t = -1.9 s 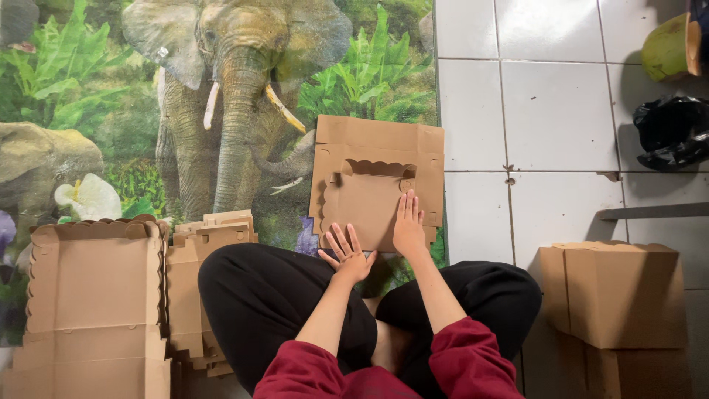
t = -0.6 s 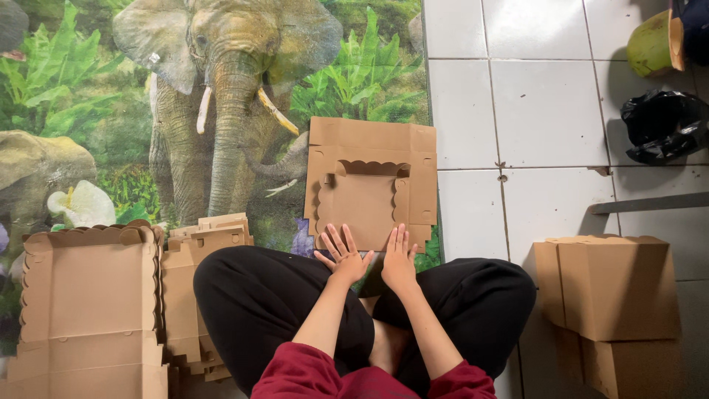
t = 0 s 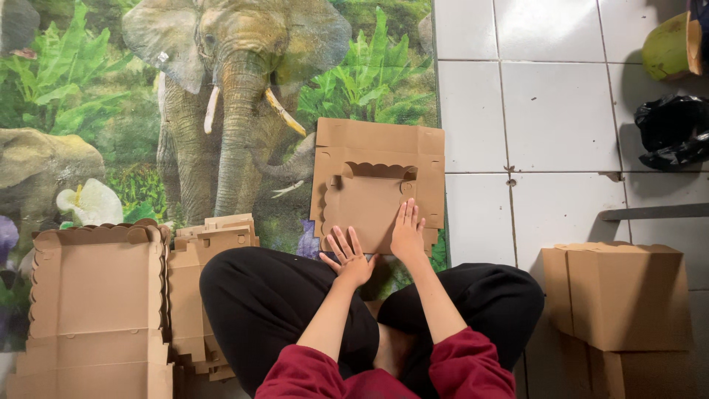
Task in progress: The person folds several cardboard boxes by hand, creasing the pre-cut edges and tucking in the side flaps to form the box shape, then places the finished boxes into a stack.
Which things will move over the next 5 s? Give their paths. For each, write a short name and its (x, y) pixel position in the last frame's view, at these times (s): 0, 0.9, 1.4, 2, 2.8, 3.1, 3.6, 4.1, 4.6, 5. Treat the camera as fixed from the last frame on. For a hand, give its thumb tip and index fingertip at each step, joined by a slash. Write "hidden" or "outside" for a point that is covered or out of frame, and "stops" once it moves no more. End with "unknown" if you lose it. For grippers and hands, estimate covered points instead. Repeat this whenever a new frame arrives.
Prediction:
right hand: (404, 240)/(405, 206) (409, 216)/(409, 183) (409, 209)/(408, 180) (407, 209)/(407, 176) (406, 214)/(406, 176) (407, 227)/(407, 193) (402, 266)/(401, 229) (398, 271)/(400, 233) (397, 267)/(400, 230) (403, 244)/(403, 207)

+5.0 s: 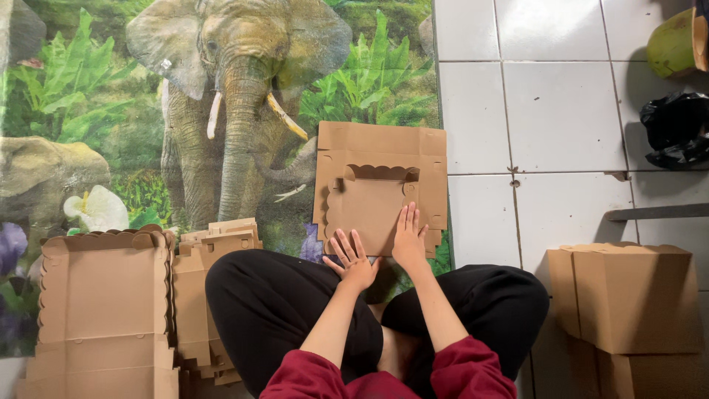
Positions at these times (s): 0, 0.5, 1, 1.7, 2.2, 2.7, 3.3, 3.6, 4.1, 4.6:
left hand: (381, 256)/(352, 232) (382, 257)/(353, 233) (382, 256)/(353, 232) (381, 256)/(352, 233) (381, 256)/(352, 233) (381, 257)/(353, 232) (354, 245)/(338, 223) (364, 264)/(353, 232) (358, 272)/(355, 247) (356, 273)/(355, 269)
right hand: (407, 247)/(405, 209) (410, 220)/(407, 184) (412, 208)/(410, 172) (412, 233)/(409, 197) (410, 260)/(408, 222) (406, 286)/(406, 247) (406, 288)/(407, 248) (403, 289)/(407, 249) (375, 271)/(358, 243) (356, 247)/(341, 222)

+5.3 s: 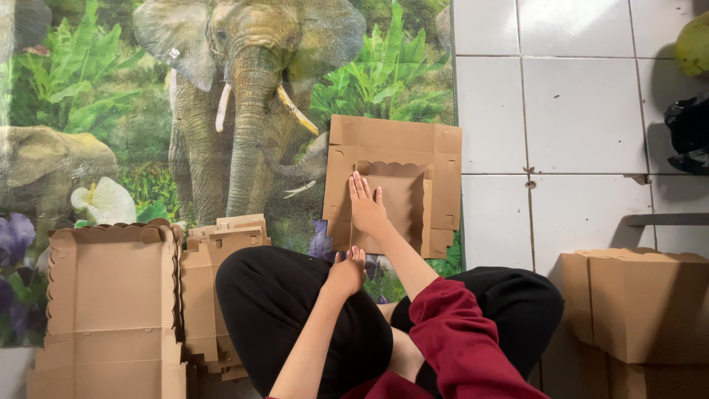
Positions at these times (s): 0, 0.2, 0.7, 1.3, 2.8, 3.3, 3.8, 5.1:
right hand: (365, 212)/(352, 180) (365, 207)/(353, 175) (362, 194)/(352, 165) (364, 224)/(354, 199) unknown

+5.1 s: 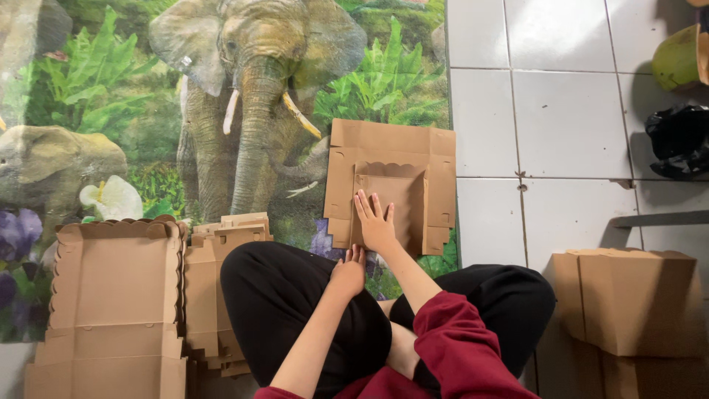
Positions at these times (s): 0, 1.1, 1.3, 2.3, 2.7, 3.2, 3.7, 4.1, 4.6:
left hand: (358, 273)/(361, 250) (384, 249)/(366, 222) (386, 247)/(365, 220) (387, 244)/(362, 218) (384, 241)/(362, 219) (381, 240)/(360, 220) (385, 240)/(360, 215) (385, 240)/(360, 215) (372, 247)/(360, 223)
right hand: (372, 227)/(355, 199) (422, 217)/(417, 194) (415, 211)/(412, 182) (400, 207)/(404, 183) (373, 205)/(375, 175) (367, 212)/(356, 176) (412, 212)/(401, 178) (415, 207)/(419, 172) (369, 190)/(374, 170)

